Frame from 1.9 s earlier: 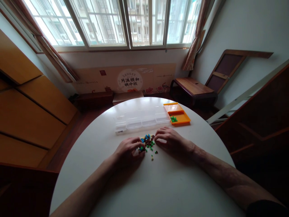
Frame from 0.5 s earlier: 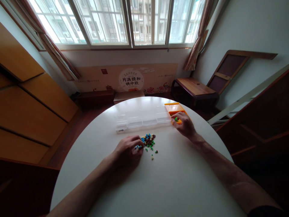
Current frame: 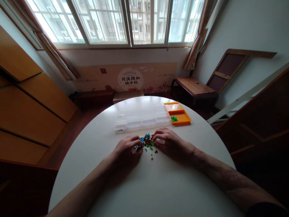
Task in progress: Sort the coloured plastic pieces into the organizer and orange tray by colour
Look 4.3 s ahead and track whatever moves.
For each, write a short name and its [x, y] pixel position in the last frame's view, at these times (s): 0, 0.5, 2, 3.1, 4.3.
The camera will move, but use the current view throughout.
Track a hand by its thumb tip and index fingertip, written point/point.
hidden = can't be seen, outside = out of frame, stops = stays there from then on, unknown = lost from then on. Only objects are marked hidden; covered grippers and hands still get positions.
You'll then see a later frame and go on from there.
right hand: [153, 143]/[154, 143] [164, 124]/[165, 126] [157, 150]/[156, 152] [174, 118]/[173, 118] [155, 149]/[153, 149]

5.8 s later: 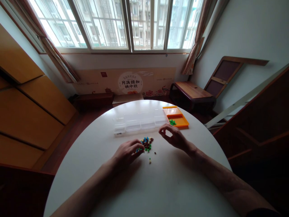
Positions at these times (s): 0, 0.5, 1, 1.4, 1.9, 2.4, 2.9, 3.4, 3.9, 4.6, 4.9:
clear plastic organizer box: [140, 122] [140, 122] [140, 122] [140, 122] [140, 122] [140, 122] [140, 122] [135, 123] stops
left hand: [143, 151]/[144, 151] [140, 147]/[142, 147] [139, 143]/[140, 143] [146, 147]/[144, 146] [142, 144]/[141, 143] [127, 133]/[125, 128] [128, 135]/[127, 130] [125, 134]/[122, 132] [125, 134]/[121, 130] [138, 151]/[138, 150] [138, 149]/[138, 150]
right hand: [161, 132]/[161, 134] [174, 120]/[174, 120] [171, 122]/[170, 122] [150, 146]/[148, 144] [155, 136]/[155, 137] [171, 121]/[170, 118] [165, 127]/[165, 123] [162, 131]/[161, 125] [163, 130]/[162, 123] [151, 147]/[150, 147] [150, 148]/[150, 148]

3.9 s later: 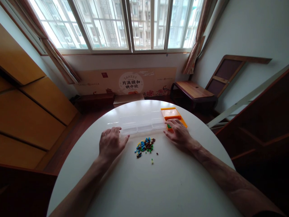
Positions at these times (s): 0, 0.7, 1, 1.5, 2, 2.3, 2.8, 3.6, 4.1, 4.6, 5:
left hand: [127, 134]/[123, 130] [141, 152]/[141, 151] [140, 150]/[140, 151] [140, 147]/[141, 148] [141, 150]/[142, 148] [137, 152]/[136, 150] [141, 150]/[143, 151] [141, 149]/[143, 150] [142, 149]/[144, 151] [143, 149]/[143, 150] [142, 147]/[142, 148]
right hand: [165, 130]/[164, 124] [153, 148]/[152, 148] [152, 149]/[153, 149] [156, 147]/[154, 146] [158, 147]/[156, 147] [163, 133]/[163, 134] [172, 125]/[171, 124] [158, 148]/[158, 149] [154, 151]/[151, 152] [155, 149]/[153, 150] [170, 125]/[169, 124]

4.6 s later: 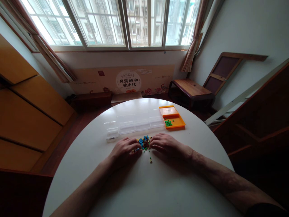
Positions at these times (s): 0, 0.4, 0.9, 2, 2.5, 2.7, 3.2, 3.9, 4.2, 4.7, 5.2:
left hand: [140, 148]/[140, 149] [139, 146]/[139, 147] [139, 142]/[139, 143] [141, 151]/[140, 151] [143, 150]/[144, 151] [144, 147]/[144, 149] [149, 147]/[148, 149] [135, 145]/[136, 145] [137, 146]/[137, 147] [138, 146]/[137, 147] [144, 156]/[145, 155]
right hand: [152, 148]/[150, 149] [167, 123]/[166, 122] [161, 130]/[160, 130] [170, 122]/[171, 123] [167, 125]/[166, 125] [158, 136]/[157, 137] [149, 148]/[150, 148] [170, 123]/[170, 123] [169, 124]/[168, 124] [151, 152]/[148, 152] [151, 149]/[151, 151]

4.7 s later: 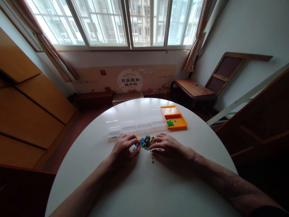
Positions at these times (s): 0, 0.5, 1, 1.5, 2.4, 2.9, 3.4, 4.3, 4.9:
small green plastic piece: [152, 158] [152, 158] [152, 158] [152, 158] [152, 152] [171, 121] hidden hidden hidden
left hand: [139, 145]/[139, 146] [146, 156]/[146, 154] [147, 156]/[147, 154] [145, 154]/[146, 153] [142, 149]/[142, 149] [142, 146]/[140, 146] [143, 147]/[142, 147] [142, 147]/[141, 148] [146, 146]/[147, 146]
right hand: [152, 152]/[150, 151] [153, 148]/[153, 150] [174, 121]/[172, 121] [164, 132]/[162, 133] [154, 153]/[153, 156] [172, 122]/[172, 123] [172, 122]/[171, 122] [160, 138]/[158, 139] [152, 149]/[151, 147]

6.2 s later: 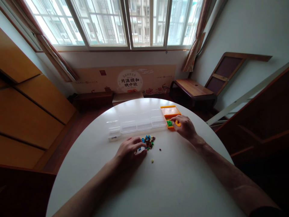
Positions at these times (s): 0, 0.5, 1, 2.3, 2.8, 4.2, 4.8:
small green plastic piece: hidden hidden hidden [156, 142] [156, 142] [154, 143] [151, 146]
right hand: [173, 122]/[171, 122] [156, 145]/[151, 145] [156, 144]/[153, 144] [164, 128]/[163, 129] [172, 121]/[171, 121] [156, 145]/[155, 147] [152, 148]/[152, 148]

